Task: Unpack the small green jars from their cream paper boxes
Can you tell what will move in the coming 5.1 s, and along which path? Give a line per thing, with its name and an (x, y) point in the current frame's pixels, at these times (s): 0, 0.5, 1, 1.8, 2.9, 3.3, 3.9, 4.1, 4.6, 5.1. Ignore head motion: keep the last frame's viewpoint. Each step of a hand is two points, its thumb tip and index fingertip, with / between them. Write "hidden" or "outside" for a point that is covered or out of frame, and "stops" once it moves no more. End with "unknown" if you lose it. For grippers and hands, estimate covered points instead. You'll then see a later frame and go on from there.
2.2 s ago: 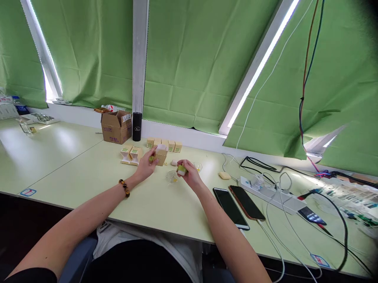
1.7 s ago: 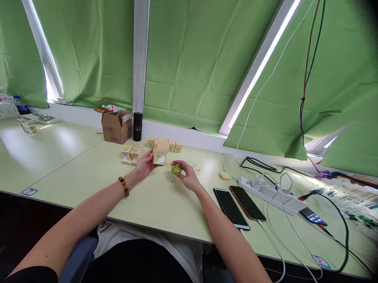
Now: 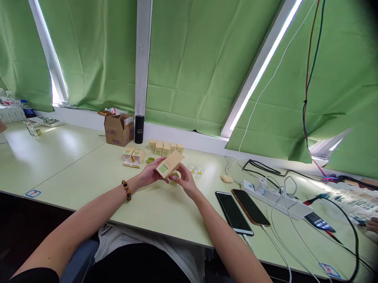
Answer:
cream paper box: (169, 164) (175, 162) (176, 160) (175, 162) (179, 161) (177, 161) (174, 163) (175, 164) (170, 166) (171, 170)
left hand: (164, 166)/(170, 159) (164, 165)/(169, 158) (168, 166)/(170, 158) (168, 173)/(170, 161) (169, 174)/(171, 161) (166, 168)/(171, 162) (172, 174)/(172, 162) (168, 167)/(169, 162) (162, 164)/(160, 165) (162, 168)/(162, 168)
right hand: (171, 176)/(172, 164) (177, 170)/(178, 159) (176, 168)/(176, 161) (174, 168)/(176, 164) (180, 165)/(179, 161) (178, 165)/(177, 163) (179, 164)/(179, 163) (179, 165)/(180, 163) (179, 168)/(182, 161) (180, 170)/(181, 163)

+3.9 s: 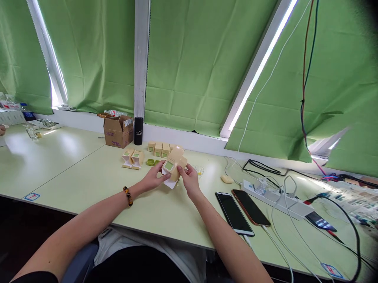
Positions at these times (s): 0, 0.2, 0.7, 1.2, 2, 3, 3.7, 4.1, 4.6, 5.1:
cream paper box: (174, 164) (174, 165) (170, 168) (171, 171) (129, 173) stops
small green jar: (174, 179) (174, 179) (174, 179) (174, 179) (174, 179) (174, 178) (170, 177) (169, 178) (169, 169) (171, 166)
clear plastic jar cover: (174, 183) (174, 183) (174, 183) (174, 183) (174, 183) (174, 183) (170, 183) (169, 183) (172, 171) (176, 170)
left hand: (171, 175)/(171, 164) (167, 168)/(169, 163) (162, 166)/(159, 166) (161, 169)/(161, 169) (125, 176)/(120, 171) (162, 175)/(165, 166) (169, 183)/(171, 175) (171, 173)/(170, 175) (168, 163)/(166, 166) (171, 166)/(171, 161)
right hand: (178, 165)/(178, 164) (178, 166)/(179, 164) (178, 170)/(182, 162) (180, 171)/(181, 164) (180, 169)/(180, 166) (177, 183)/(175, 172) (169, 186)/(170, 174) (167, 184)/(168, 175) (175, 171)/(172, 168) (170, 174)/(177, 165)

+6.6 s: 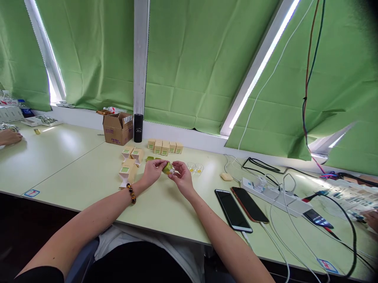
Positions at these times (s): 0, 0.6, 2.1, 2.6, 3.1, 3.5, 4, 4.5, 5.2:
small green jar: (167, 167) (162, 162) (161, 162) (164, 165) (173, 168) (173, 169) (177, 167) (170, 163) (171, 167)
clear plastic jar cover: (172, 171) (177, 163) (198, 174) stops
white rounded jar insert: hidden (165, 164) (165, 164) (169, 166) (175, 166) (175, 167) (172, 167) stops
left hand: (168, 162)/(169, 163) (161, 156)/(162, 158) (162, 156)/(162, 159) (167, 161)/(166, 162) (167, 161)/(167, 160) (167, 172)/(179, 162) (174, 171)/(173, 164) (170, 161)/(170, 165) (171, 171)/(173, 167)
right hand: (168, 175)/(174, 164) (178, 168)/(184, 159) (206, 176)/(203, 172) (165, 175)/(170, 162) (170, 171)/(174, 163) (172, 171)/(173, 167) (174, 168)/(171, 169) (173, 171)/(177, 159) (173, 168)/(171, 163)

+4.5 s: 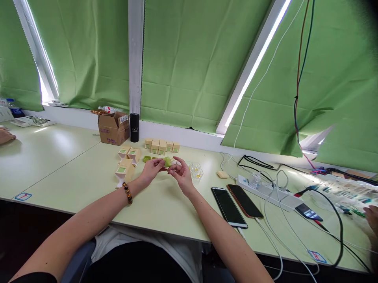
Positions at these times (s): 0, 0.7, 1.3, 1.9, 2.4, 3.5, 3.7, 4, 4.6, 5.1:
small green jar: (167, 162) (168, 167) hidden hidden hidden (170, 166) (170, 166) (171, 164) (159, 180) (160, 181)
white rounded jar insert: (168, 167) (167, 167) (168, 169) (169, 169) hidden (166, 164) (165, 163) (162, 160) (156, 156) (160, 157)
left hand: (166, 160)/(167, 164) (168, 170)/(170, 166) (166, 170)/(171, 167) (166, 170)/(171, 170) (167, 170)/(172, 168) (164, 166)/(169, 161) (164, 166)/(169, 161) (161, 161)/(164, 157) (155, 155)/(156, 152) (160, 155)/(158, 152)
right hand: (169, 170)/(174, 158) (170, 167)/(168, 163) (170, 167)/(168, 164) (170, 167)/(166, 162) (169, 167)/(165, 163) (168, 170)/(168, 161) (168, 170)/(168, 161) (171, 168)/(172, 161) (165, 185)/(160, 177) (166, 177)/(167, 168)

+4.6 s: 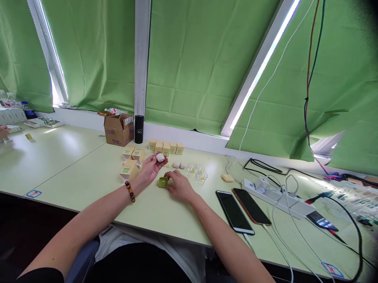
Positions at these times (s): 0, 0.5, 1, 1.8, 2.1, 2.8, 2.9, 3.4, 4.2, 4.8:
small green jar: (163, 182) (164, 183) (164, 183) (164, 183) (164, 183) (164, 183) (164, 182) (171, 168) (174, 166) (175, 167)
white rounded jar insert: (160, 157) (164, 159) (175, 166) (183, 170) (181, 170) (184, 169) (184, 169) (184, 168) hidden hidden
left hand: (159, 156)/(160, 154) (164, 157)/(162, 153) (171, 165)/(170, 160) (162, 162)/(163, 161) (161, 162)/(163, 161) (164, 179)/(169, 168) (163, 187)/(169, 173) (172, 175)/(174, 162) (171, 164)/(175, 168) (171, 169)/(173, 162)
right hand: (169, 187)/(164, 178) (170, 179)/(170, 170) (176, 170)/(174, 164) (186, 172)/(181, 167) (186, 173)/(181, 170) (187, 173)/(184, 164) (187, 173)/(184, 164) (184, 172)/(181, 164) (174, 171)/(177, 162) (173, 171)/(175, 161)

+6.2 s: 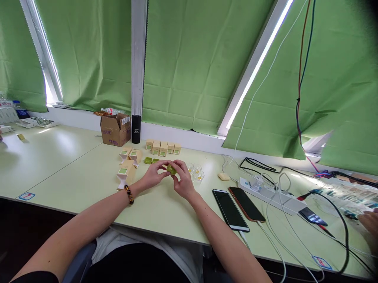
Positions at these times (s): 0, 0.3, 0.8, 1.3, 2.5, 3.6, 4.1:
small green jar: (171, 170) (172, 167) (170, 169) (171, 170) (172, 167) (155, 152) (156, 153)
left hand: (171, 172)/(173, 162) (171, 173)/(171, 162) (167, 171)/(171, 164) (166, 172)/(173, 166) (166, 171)/(171, 164) (156, 153)/(156, 160) (154, 152)/(156, 163)
right hand: (174, 174)/(169, 162) (175, 173)/(174, 163) (176, 171)/(170, 167) (177, 169)/(172, 169) (175, 172)/(171, 173) (171, 168)/(168, 171) (170, 171)/(168, 172)

